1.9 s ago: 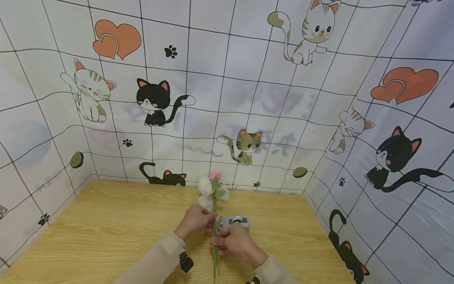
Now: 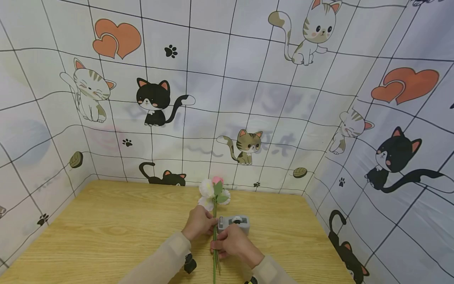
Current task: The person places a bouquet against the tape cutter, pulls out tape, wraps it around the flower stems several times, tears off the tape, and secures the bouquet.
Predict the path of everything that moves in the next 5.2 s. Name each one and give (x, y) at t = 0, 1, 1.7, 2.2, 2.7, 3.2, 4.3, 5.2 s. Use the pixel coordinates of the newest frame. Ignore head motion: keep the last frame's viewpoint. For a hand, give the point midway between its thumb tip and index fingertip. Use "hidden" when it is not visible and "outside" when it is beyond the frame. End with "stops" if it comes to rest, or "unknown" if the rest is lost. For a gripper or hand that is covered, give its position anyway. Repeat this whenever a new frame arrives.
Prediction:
bouquet of pink and white flowers: (215, 218) (215, 217) (215, 217) (215, 218) (214, 218) (211, 214) (206, 209) (205, 211)
left hand: (219, 223) (218, 222) (219, 223) (219, 225) (219, 225) (215, 219) (211, 213) (209, 214)

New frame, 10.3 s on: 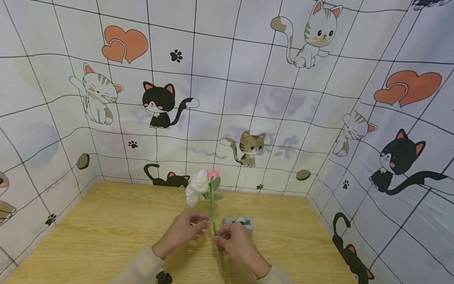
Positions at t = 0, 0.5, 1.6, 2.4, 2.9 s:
bouquet of pink and white flowers: (211, 213) (218, 213) (235, 210) (259, 210) (271, 216)
left hand: (211, 222) (207, 223) (184, 222) (167, 216) (161, 216)
right hand: (216, 240) (222, 238) (237, 232) (263, 228) (276, 233)

